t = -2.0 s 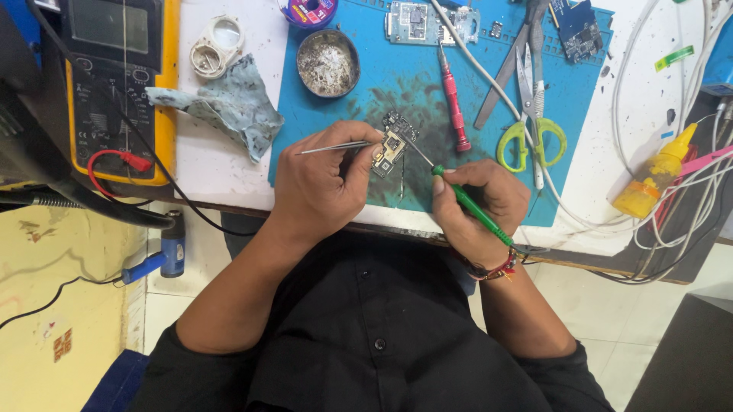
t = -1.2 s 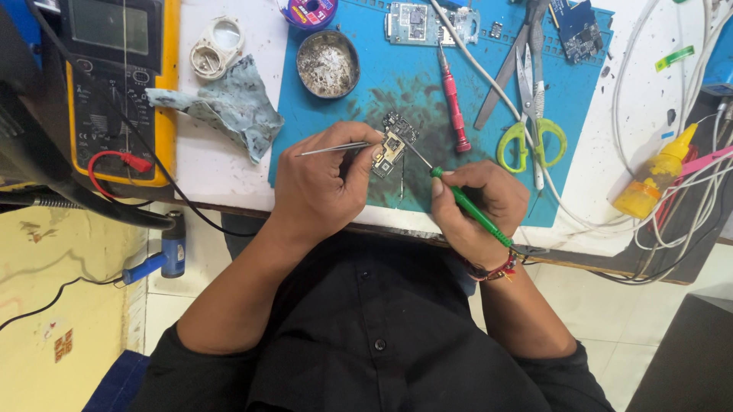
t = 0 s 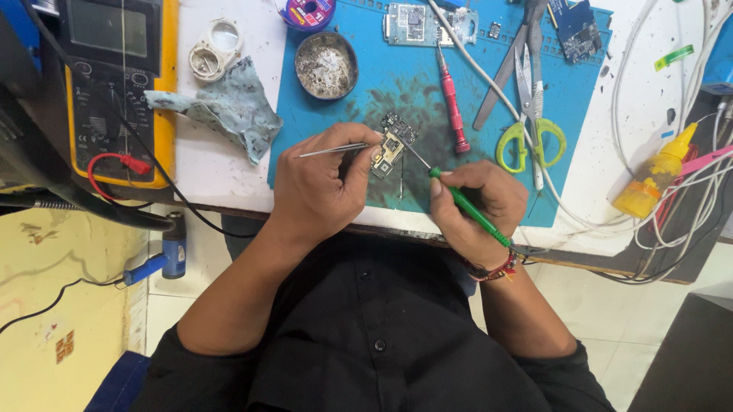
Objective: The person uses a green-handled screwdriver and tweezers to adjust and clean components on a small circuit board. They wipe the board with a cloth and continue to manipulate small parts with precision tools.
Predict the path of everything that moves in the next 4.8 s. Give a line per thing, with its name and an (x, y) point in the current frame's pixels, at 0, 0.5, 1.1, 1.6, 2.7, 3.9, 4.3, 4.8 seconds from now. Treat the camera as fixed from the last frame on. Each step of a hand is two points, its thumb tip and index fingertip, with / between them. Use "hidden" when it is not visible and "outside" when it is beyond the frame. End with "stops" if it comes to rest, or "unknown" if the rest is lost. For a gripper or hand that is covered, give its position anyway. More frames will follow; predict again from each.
green-handled precision tool: (455, 192) (455, 193) (454, 194) (453, 194) (453, 193) (440, 171) (549, 165) (550, 165)
metal tweezers: (339, 149) (339, 150) (339, 150) (339, 150) (338, 150) (264, 147) (290, 146) (302, 142)
left hand: (374, 145)/(371, 138) (374, 146)/(371, 138) (374, 146)/(371, 138) (375, 147)/(372, 138) (374, 146)/(371, 138) (325, 141)/(311, 130) (351, 150)/(347, 141) (359, 146)/(355, 139)
right hand: (440, 178)/(450, 178) (439, 179)/(450, 179) (438, 179)/(449, 179) (438, 180)/(448, 178) (438, 178)/(448, 178) (398, 168)/(414, 123) (535, 144)/(538, 129) (534, 149)/(538, 148)

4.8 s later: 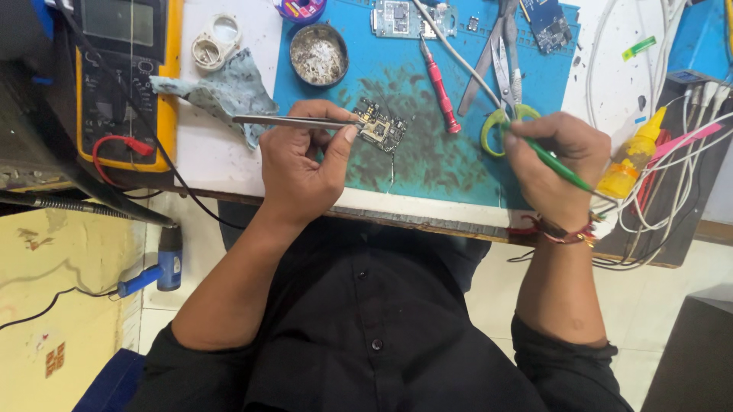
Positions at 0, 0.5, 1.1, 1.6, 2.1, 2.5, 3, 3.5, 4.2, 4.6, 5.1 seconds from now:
green-handled precision tool: (533, 145) (543, 148) (451, 186) stops
metal tweezers: (298, 121) (312, 123) (329, 129) stops
left hand: (352, 126)/(348, 119) (360, 129)/(354, 119) (368, 136)/(365, 123) stops
right hand: (517, 131)/(521, 131) (518, 134)/(520, 136) (438, 173)/(447, 170) stops

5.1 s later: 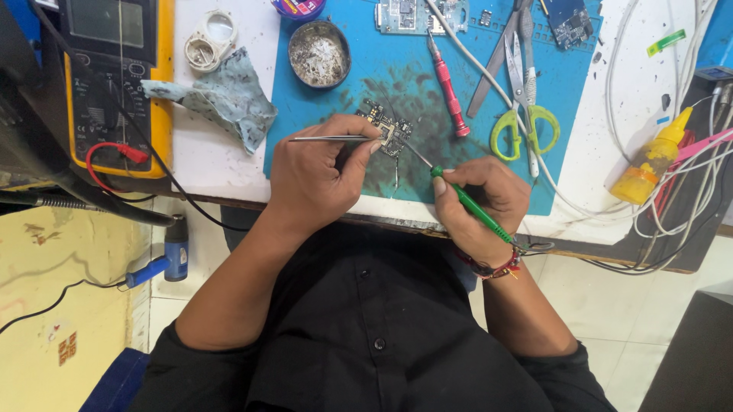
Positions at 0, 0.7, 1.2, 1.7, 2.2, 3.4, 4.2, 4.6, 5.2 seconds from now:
green-handled precision tool: (456, 190) (458, 191) (458, 192) (459, 192) (457, 193) (456, 190) (476, 191) (536, 164) (533, 175)
metal tweezers: (336, 138) (335, 139) (335, 138) (334, 139) (334, 138) (335, 139) (337, 138) (340, 138) (308, 130)
left hand: (375, 142)/(370, 131) (376, 142)/(370, 131) (376, 141)/(371, 130) (375, 142)/(371, 131) (375, 142)/(371, 131) (377, 142)/(371, 131) (376, 142)/(373, 131) (379, 142)/(374, 131) (360, 141)/(356, 136)
right hand: (442, 180)/(451, 176) (446, 180)/(455, 177) (446, 180)/(454, 178) (445, 182)/(453, 179) (444, 181)/(452, 178) (444, 180)/(452, 177) (465, 175)/(473, 170) (521, 145)/(530, 147) (518, 147)/(524, 148)

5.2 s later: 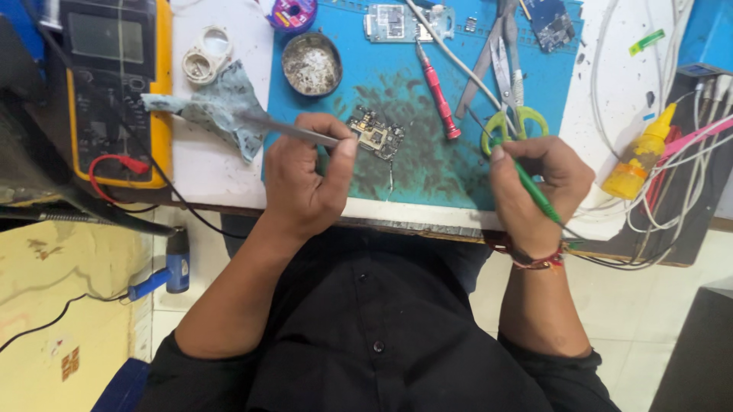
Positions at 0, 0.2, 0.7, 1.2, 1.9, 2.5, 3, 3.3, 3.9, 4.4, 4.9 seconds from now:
green-handled precision tool: (518, 171) (516, 172) (493, 182) (440, 181) stops
metal tweezers: (300, 133) (333, 146) (353, 144) (291, 139) (323, 149) stops
left hand: (350, 142)/(346, 138) (351, 153)/(345, 146) (377, 154)/(347, 155) (325, 138)/(330, 139) (360, 141)/(359, 126) stops
right hand: (502, 144)/(508, 146) (500, 146)/(507, 146) (480, 166)/(486, 161) (426, 171)/(434, 166) stops

